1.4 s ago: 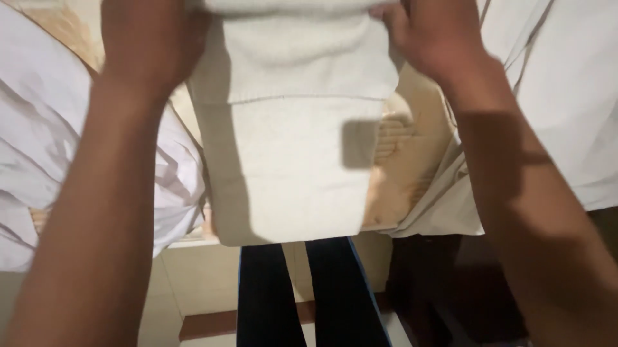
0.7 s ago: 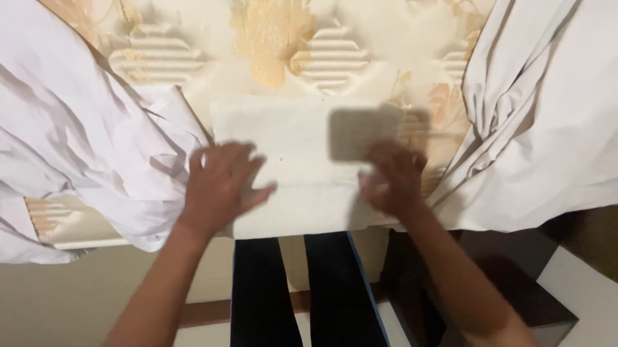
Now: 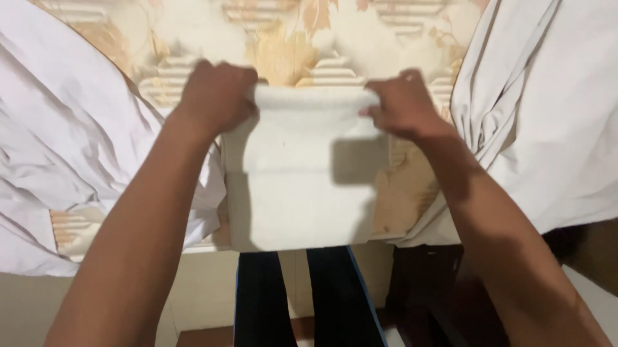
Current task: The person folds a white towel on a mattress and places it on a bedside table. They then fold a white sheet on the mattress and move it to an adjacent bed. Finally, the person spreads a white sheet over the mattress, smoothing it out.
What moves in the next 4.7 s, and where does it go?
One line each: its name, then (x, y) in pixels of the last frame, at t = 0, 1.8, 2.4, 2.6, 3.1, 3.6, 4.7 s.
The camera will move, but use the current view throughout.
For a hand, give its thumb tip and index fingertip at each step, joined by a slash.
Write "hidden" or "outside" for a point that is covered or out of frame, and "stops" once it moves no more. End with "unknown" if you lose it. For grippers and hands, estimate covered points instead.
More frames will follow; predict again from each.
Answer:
folded white towel: (307, 166) (305, 132) (298, 176) (296, 176) (304, 148) (300, 186) (299, 163)
right hand: (361, 112)/(368, 91) (385, 67)/(390, 40) (352, 200)/(352, 186) (346, 151)/(351, 115) (363, 101)/(367, 66) (353, 202)/(348, 198) (350, 181)/(347, 161)

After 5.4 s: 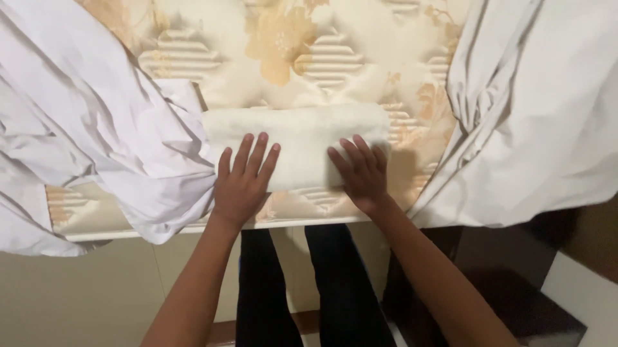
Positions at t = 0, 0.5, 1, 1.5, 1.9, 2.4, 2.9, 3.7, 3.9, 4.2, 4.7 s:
folded white towel: (297, 148) (357, 197) outside outside outside outside outside outside stops
left hand: (256, 169)/(275, 143) (293, 208)/(324, 185) outside outside outside outside outside outside outside outside outside
right hand: (345, 159)/(332, 146) (401, 245)/(400, 211) outside outside outside outside outside outside outside outside outside

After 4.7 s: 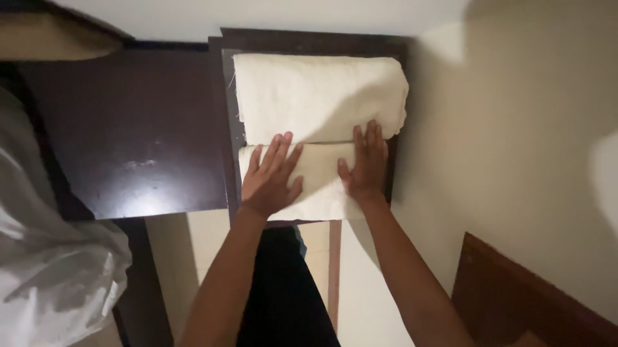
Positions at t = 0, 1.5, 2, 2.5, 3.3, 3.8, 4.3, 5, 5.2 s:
left hand: (300, 177)/(299, 143) outside unknown
right hand: (340, 158)/(358, 127) outside unknown

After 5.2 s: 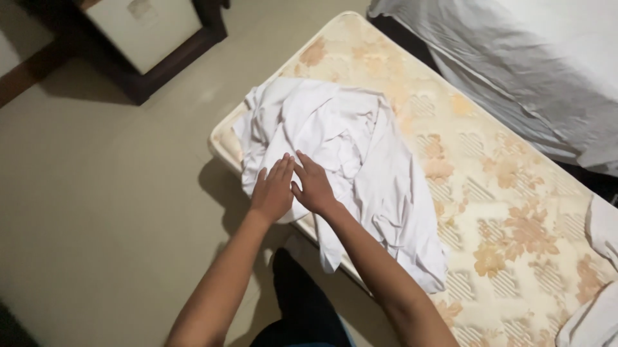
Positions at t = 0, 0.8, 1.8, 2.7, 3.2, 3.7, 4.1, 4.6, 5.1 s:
crumpled white sheet: (343, 164) (343, 164) (311, 137) (310, 131) (297, 133) (282, 126) (272, 109) (294, 121) (307, 136)
left hand: (287, 189)/(290, 161) (305, 185)/(317, 167) (284, 136)/(286, 117) (288, 152)/(308, 147) (268, 143)/(285, 140) (228, 114)/(240, 115) (222, 80)/(236, 81) (259, 115)/(281, 116) (263, 154)/(290, 152)
right hand: (293, 187)/(291, 162) (374, 204)/(400, 192) (284, 161)/(289, 164) (266, 183)/(295, 177) (233, 174)/(261, 175) (206, 154)/(230, 159) (215, 125)/(235, 132) (225, 152)/(247, 165) (237, 193)/(260, 189)

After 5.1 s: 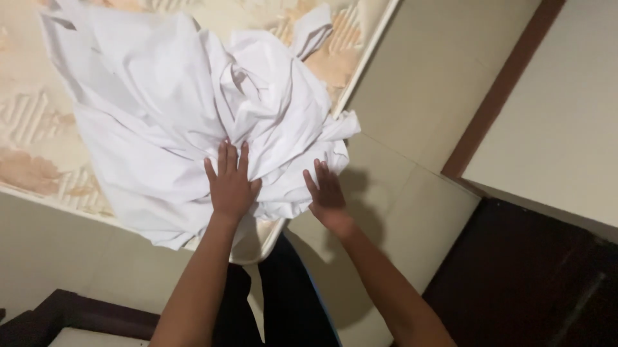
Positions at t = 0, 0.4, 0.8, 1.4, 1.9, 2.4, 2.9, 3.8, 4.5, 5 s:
crumpled white sheet: (208, 125) (208, 123) (205, 125) (209, 133) (217, 134) (185, 143) (128, 133) (2, 238) (49, 204) (84, 174)
left hand: (259, 183)/(244, 145) (256, 186)/(235, 152) (246, 207)/(224, 174) (190, 233)/(189, 201) (180, 165)/(183, 142) (124, 164)/(136, 137) (68, 185)/(5, 140) outside (74, 257)/(52, 204) (61, 215)/(69, 184)
right hand: (315, 196)/(305, 171) (279, 160)/(260, 136) (263, 149)/(230, 134) (274, 168)/(253, 154) (276, 155)/(250, 146) (200, 187)/(180, 184) (108, 182)/(81, 175) (50, 235)/outside (107, 245)/(93, 213) (142, 266)/(166, 224)

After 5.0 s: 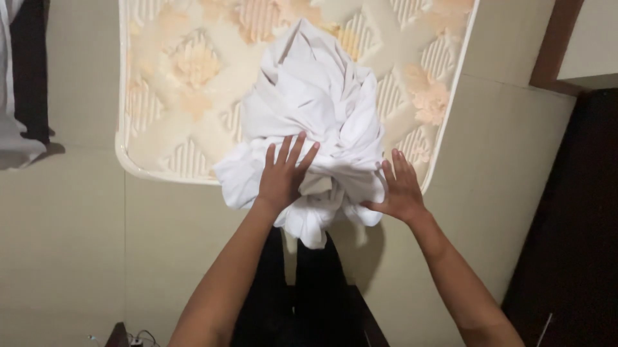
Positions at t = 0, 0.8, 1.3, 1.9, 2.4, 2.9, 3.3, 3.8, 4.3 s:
crumpled white sheet: (309, 140) (291, 133) (285, 136) (284, 149) (201, 169) outside outside outside hidden
left hand: (301, 177)/(316, 144) (261, 187)/(254, 140) (248, 185)/(235, 140) (243, 177)/(233, 128) (131, 168)/(134, 124) outside outside unknown
right hand: (363, 205)/(382, 160) (278, 160)/(252, 150) (265, 167)/(248, 160) (275, 162)/(255, 153) (196, 158)/(151, 149) outside outside unknown

